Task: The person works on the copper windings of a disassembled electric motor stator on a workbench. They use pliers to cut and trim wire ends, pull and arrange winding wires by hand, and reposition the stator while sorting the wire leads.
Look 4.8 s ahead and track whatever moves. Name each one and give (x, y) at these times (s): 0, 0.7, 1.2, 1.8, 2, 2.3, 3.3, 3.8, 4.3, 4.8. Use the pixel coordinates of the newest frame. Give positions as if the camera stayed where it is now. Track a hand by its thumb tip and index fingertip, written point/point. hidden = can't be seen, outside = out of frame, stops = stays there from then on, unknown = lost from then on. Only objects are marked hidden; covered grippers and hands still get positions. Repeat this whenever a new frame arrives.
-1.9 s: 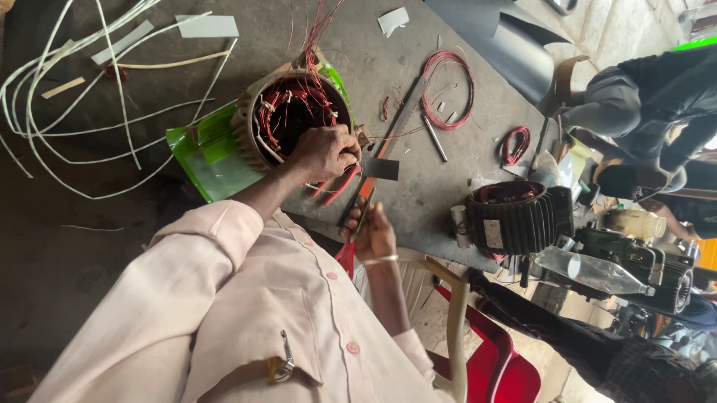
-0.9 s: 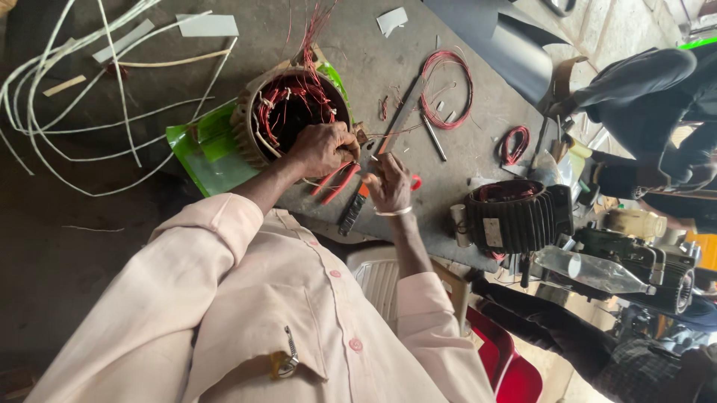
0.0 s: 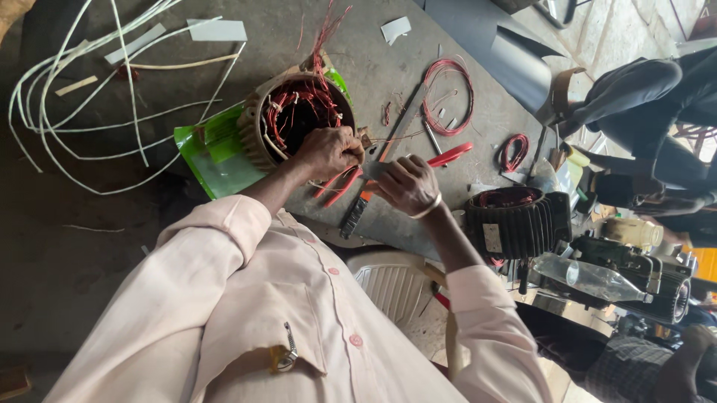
red-handled scissors: (428, 163) (431, 179) (374, 226) (373, 227) (383, 245) (365, 230) (375, 244) (371, 222) (433, 166) (422, 198)
white-sleeved copper lead wire: (361, 165) (373, 160) (382, 165) (381, 168) (381, 164) (376, 166) (374, 158) (372, 163) stops
left hand: (358, 159)/(360, 159) (371, 153)/(372, 152) (378, 159)/(378, 159) (377, 158)/(375, 156) (376, 156)/(374, 156) (372, 155)/(371, 153) (370, 152)/(369, 149) (367, 153)/(366, 151) stops
right hand: (363, 189)/(374, 173) (373, 178)/(383, 173) (396, 171)/(382, 194) (393, 190)/(395, 176) (397, 204)/(400, 188) (387, 190)/(388, 176) (399, 196)/(398, 188) (385, 176)/(379, 175) (366, 177)/(386, 166) (370, 179)/(392, 176)

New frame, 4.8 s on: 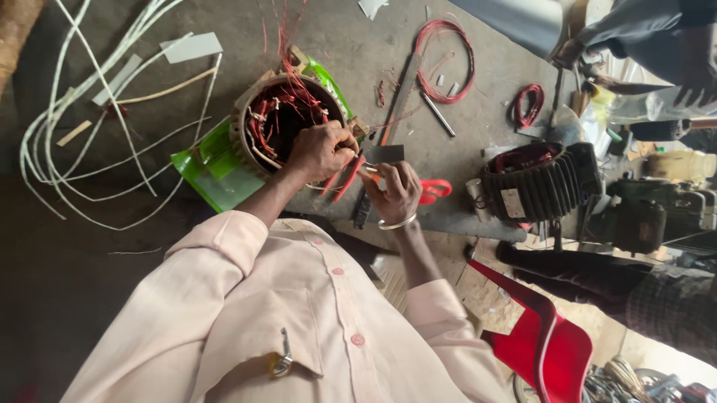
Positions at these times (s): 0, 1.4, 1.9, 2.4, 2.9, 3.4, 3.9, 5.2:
red-handled scissors: (412, 184) (355, 204) (358, 214) (401, 178) (413, 147) (432, 167) (350, 216) (350, 212)
right hand: (358, 173)/(378, 167) (369, 147)/(363, 155) (375, 161)/(359, 166) (356, 175)/(372, 162) (355, 176)/(374, 163) (374, 186)/(383, 174) (359, 178)/(364, 158) (359, 157)/(346, 162)

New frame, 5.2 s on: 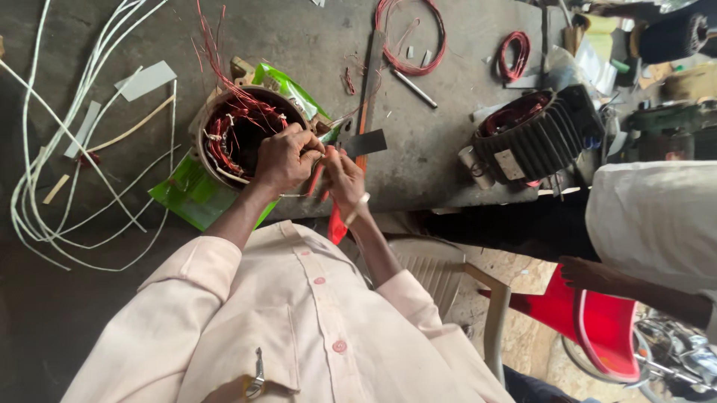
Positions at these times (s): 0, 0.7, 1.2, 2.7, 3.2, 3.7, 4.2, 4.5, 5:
red-handled scissors: (336, 207) (368, 158) (393, 119) (348, 223) (337, 207) (390, 163) (383, 180) (337, 217) (358, 188)
white-sleeved copper lead wire: (322, 151) (324, 155) (324, 150) hidden (324, 162) (329, 168) (334, 161) (336, 159) (342, 152)
left hand: (319, 152)/(318, 150) (319, 154)/(318, 150) (324, 154)/(319, 149) (306, 148)/(303, 159) (321, 158)/(315, 153) (325, 162)/(323, 157) (327, 155)/(325, 153) (329, 154)/(327, 152) (334, 150)/(333, 148)
right hand: (333, 149)/(322, 157) (361, 159)/(362, 159) (337, 175)/(349, 151) (340, 176)/(339, 163) (331, 169)/(330, 165) (329, 176)/(344, 164) (335, 162)/(351, 162) (338, 159)/(340, 170) (357, 140)/(353, 149)

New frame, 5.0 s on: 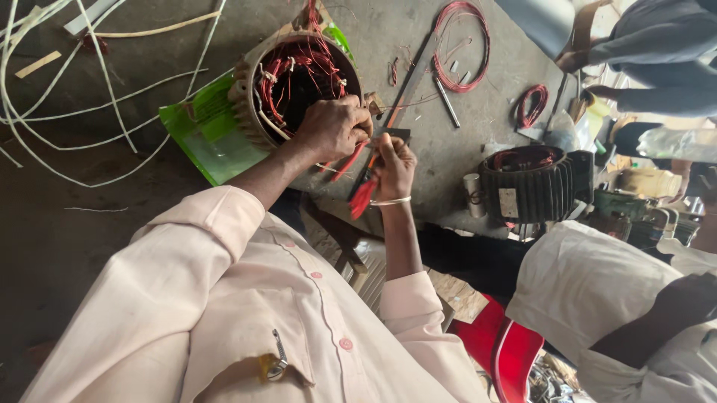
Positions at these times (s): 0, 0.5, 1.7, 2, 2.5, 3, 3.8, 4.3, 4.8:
red-handled scissors: (370, 179) (364, 194) (443, 107) (443, 108) (439, 101) (404, 221) (344, 202) (350, 204) (407, 176)
left hand: (366, 135)/(364, 133) (368, 138)/(365, 133) (365, 132)/(370, 132) (370, 132)/(370, 131) (370, 131)/(372, 130) (370, 135)/(372, 133) (361, 140)/(360, 136) (361, 141)/(362, 138) (349, 138)/(356, 135)
right hand: (386, 133)/(377, 140) (380, 142)/(364, 160) (373, 150)/(386, 140) (387, 173)/(402, 155) (375, 152)/(388, 138) (382, 185)/(377, 166) (374, 163)/(369, 150) (380, 156)/(370, 154) (397, 139)/(389, 135)

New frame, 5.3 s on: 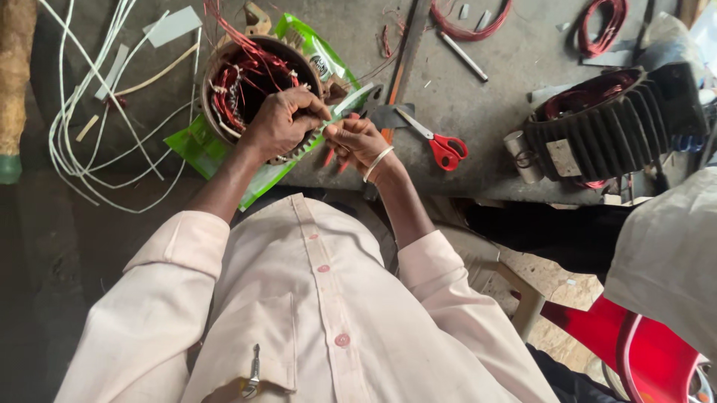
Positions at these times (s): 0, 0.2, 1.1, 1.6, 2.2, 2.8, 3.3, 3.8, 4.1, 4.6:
white-sleeved copper lead wire: (327, 122) (330, 125) (303, 125) (289, 124) (294, 132) (314, 141) (308, 146) (310, 148) (308, 144) (294, 140)
left hand: (322, 123)/(325, 115) (323, 120)/(326, 115) (300, 144)/(301, 135) (284, 119)/(288, 116) (295, 127)/(300, 122) (313, 140)/(308, 135) (298, 149)/(305, 139) (303, 147)/(308, 140) (301, 145)/(307, 136) (293, 136)/(297, 128)
right hand: (328, 126)/(328, 135) (333, 134)/(333, 142) (293, 173)/(291, 161) (276, 134)/(290, 131) (288, 138)/(299, 136) (320, 141)/(321, 146) (319, 140)/(320, 146) (329, 154)/(326, 139) (316, 166)/(305, 143) (290, 147)/(295, 144)

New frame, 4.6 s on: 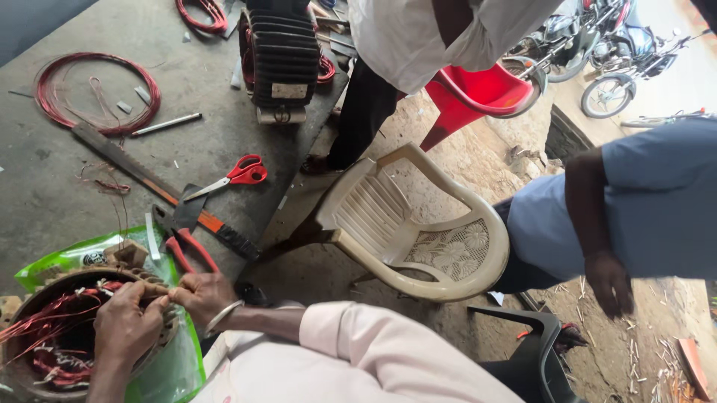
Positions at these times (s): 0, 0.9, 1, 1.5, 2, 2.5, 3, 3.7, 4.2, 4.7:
red-handled pliers: (184, 242) (184, 242) (184, 242) (184, 242) (184, 242) (184, 242) (179, 227) (244, 265) (237, 271) (247, 265)
white-sleeved copper lead wire: (168, 297) (175, 296) (178, 294) (170, 295) (152, 300) (146, 293) (152, 285) (158, 278) stops
left hand: (165, 297)/(160, 290) (168, 298)/(165, 291) (168, 297)/(165, 291) (165, 299)/(160, 294) (161, 302)/(147, 292) (154, 294)/(158, 299) (162, 278)/(172, 292) (167, 269)/(165, 283) stops
right hand: (171, 303)/(171, 298) (176, 291)/(181, 292) (186, 291)/(186, 284) (168, 292)/(179, 293) (239, 272)/(241, 274) (247, 243)/(253, 234) (189, 264)/(197, 240) (278, 276)/(255, 269) (270, 282)/(267, 281) (282, 276)/(264, 269)

